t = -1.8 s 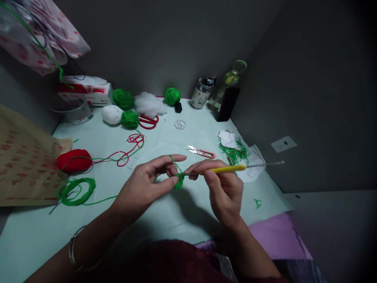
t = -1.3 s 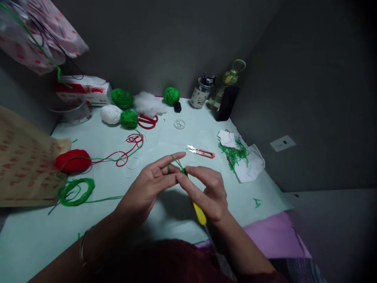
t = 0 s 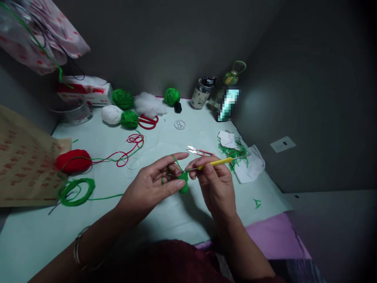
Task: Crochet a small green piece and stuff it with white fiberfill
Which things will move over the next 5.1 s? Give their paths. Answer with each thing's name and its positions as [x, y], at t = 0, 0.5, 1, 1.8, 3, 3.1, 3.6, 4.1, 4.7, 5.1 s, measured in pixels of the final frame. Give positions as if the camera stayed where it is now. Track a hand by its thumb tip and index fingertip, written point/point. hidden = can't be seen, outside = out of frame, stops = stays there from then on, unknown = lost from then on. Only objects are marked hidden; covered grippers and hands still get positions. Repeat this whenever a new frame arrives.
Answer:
yellow-handled crochet hook: [217, 163] [228, 174] [227, 177] [212, 210] [217, 194] [232, 170] [219, 159] [230, 168] [229, 195] [203, 213]
small green crocheted piece: [183, 182] [175, 178] [173, 178] [177, 181] [178, 182] [172, 175] [178, 182] [176, 180] [173, 177] [173, 174]
left hand: [185, 180]/[186, 156] [180, 178]/[182, 155] [178, 177]/[182, 157] [182, 173]/[179, 154] [182, 171]/[188, 157] [179, 169]/[187, 157] [184, 179]/[185, 153] [183, 178]/[185, 156] [181, 175]/[181, 154] [183, 174]/[181, 152]
right hand: [205, 164]/[196, 167] [206, 173]/[195, 173] [203, 176]/[192, 175] [189, 188]/[181, 179] [195, 176]/[185, 171] [205, 169]/[196, 168] [203, 163]/[195, 167] [205, 171]/[195, 173] [196, 184]/[186, 183] [184, 181]/[173, 180]

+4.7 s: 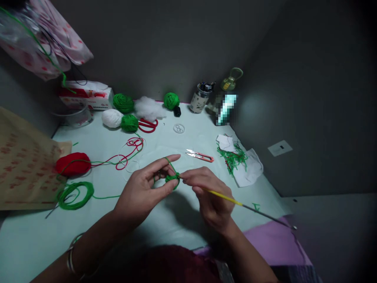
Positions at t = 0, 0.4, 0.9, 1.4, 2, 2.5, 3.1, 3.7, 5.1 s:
yellow-handled crochet hook: [226, 198] [201, 216] [221, 170] [229, 182] [233, 174] [218, 165] [221, 195] [228, 177] [219, 167]
left hand: [180, 179]/[179, 158] [182, 178]/[180, 156] [177, 176]/[179, 156] [177, 180]/[181, 156] [178, 171]/[185, 160] [180, 182]/[183, 158] [175, 180]/[183, 162] [177, 177]/[181, 159] [178, 185]/[182, 160]
right hand: [194, 187]/[184, 186] [182, 185]/[172, 183] [204, 172]/[195, 173] [199, 181]/[191, 183] [205, 172]/[197, 170] [202, 167]/[195, 170] [190, 187]/[181, 187] [204, 174]/[195, 176] [200, 172]/[192, 175]

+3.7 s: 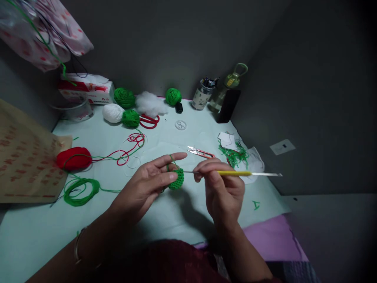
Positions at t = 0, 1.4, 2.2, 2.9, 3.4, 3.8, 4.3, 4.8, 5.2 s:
yellow-handled crochet hook: [233, 174] [224, 164] [225, 179] [225, 195] [198, 226] [220, 160] [226, 170] [212, 221] [211, 211]
left hand: [180, 173]/[184, 155] [181, 182]/[185, 156] [176, 179]/[181, 155] [177, 181]/[181, 156] [175, 179]/[180, 158] [177, 181]/[183, 160] [176, 180]/[183, 160] [178, 176]/[181, 157] [174, 173]/[177, 152]
right hand: [208, 171]/[199, 172] [203, 169]/[195, 172] [199, 176]/[190, 177] [193, 186]/[182, 185] [180, 191]/[170, 190] [202, 164]/[195, 169] [202, 172]/[193, 175] [186, 189]/[177, 187] [185, 185]/[176, 183]

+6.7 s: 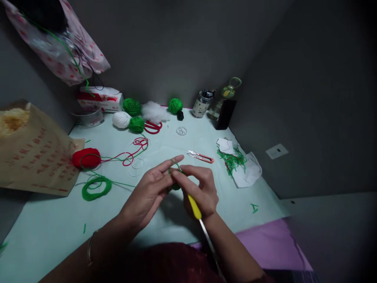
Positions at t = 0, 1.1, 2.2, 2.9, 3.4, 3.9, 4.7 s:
yellow-handled crochet hook: [195, 208] [232, 165] [169, 183] stops
small green crocheted piece: [176, 184] outside [198, 165] [196, 163] [184, 154] [176, 162] [179, 156]
loose coil of green yarn: [97, 188] [97, 188] [118, 197] [144, 187] [157, 182] stops
left hand: [182, 172]/[184, 158] [204, 239]/[196, 228] [158, 163]/[152, 166] [180, 156]/[176, 153] [178, 156]/[173, 154] [175, 156]/[173, 154] [180, 156]/[175, 154]
right hand: [183, 181]/[177, 174] [226, 171]/[214, 170] [186, 160]/[184, 158] [188, 158]/[183, 157] [176, 156]/[172, 148] [179, 158]/[181, 167] [179, 156]/[178, 162]

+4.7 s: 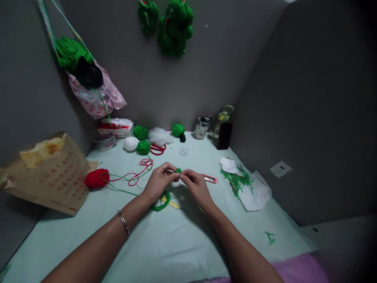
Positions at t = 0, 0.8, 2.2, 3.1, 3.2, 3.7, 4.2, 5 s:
small green crocheted piece: [178, 172] [179, 183] [185, 178] [181, 187] [179, 183] [170, 179] [173, 183] [173, 177]
tuft of white fiberfill: hidden hidden [173, 138] [154, 176] [161, 183] [157, 181] [161, 185] [169, 190]
left hand: [181, 174]/[177, 173] [168, 163]/[167, 161] [173, 126]/[172, 123] [168, 167]/[156, 183] [176, 178]/[169, 183] [171, 178]/[166, 178] [173, 180]/[169, 179] [174, 184]/[169, 180]
right hand: [180, 174]/[180, 180] [183, 174]/[181, 175] [179, 133]/[179, 135] [183, 192]/[177, 187] [180, 187]/[174, 182] [177, 180]/[180, 188] [175, 185]/[178, 192] [176, 180]/[177, 181]

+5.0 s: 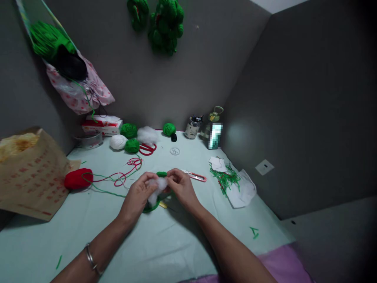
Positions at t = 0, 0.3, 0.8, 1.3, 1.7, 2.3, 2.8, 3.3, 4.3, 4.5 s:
small green crocheted piece: [161, 175] [160, 179] [158, 181] [154, 181] [155, 182] [156, 183] [160, 178] [156, 183] [153, 182] hidden
tuft of white fiberfill: [157, 189] [157, 189] [154, 191] [153, 190] [162, 183] [163, 192] [163, 190] [157, 195] [157, 189] [157, 187]
left hand: [162, 183]/[158, 179] [163, 185]/[157, 178] [160, 187]/[155, 185] [156, 182]/[149, 180] [158, 177]/[161, 180] [157, 186]/[153, 182] [159, 184]/[157, 183] [158, 185]/[151, 184] [153, 190]/[151, 183] [156, 189]/[154, 183]
right hand: [165, 179]/[165, 179] [163, 184]/[160, 186] [163, 185]/[159, 186] [157, 186]/[159, 187] [168, 180]/[170, 183] [162, 185]/[162, 190] [165, 185]/[168, 187] [159, 187]/[162, 192] [157, 189]/[161, 192] [160, 186]/[165, 191]

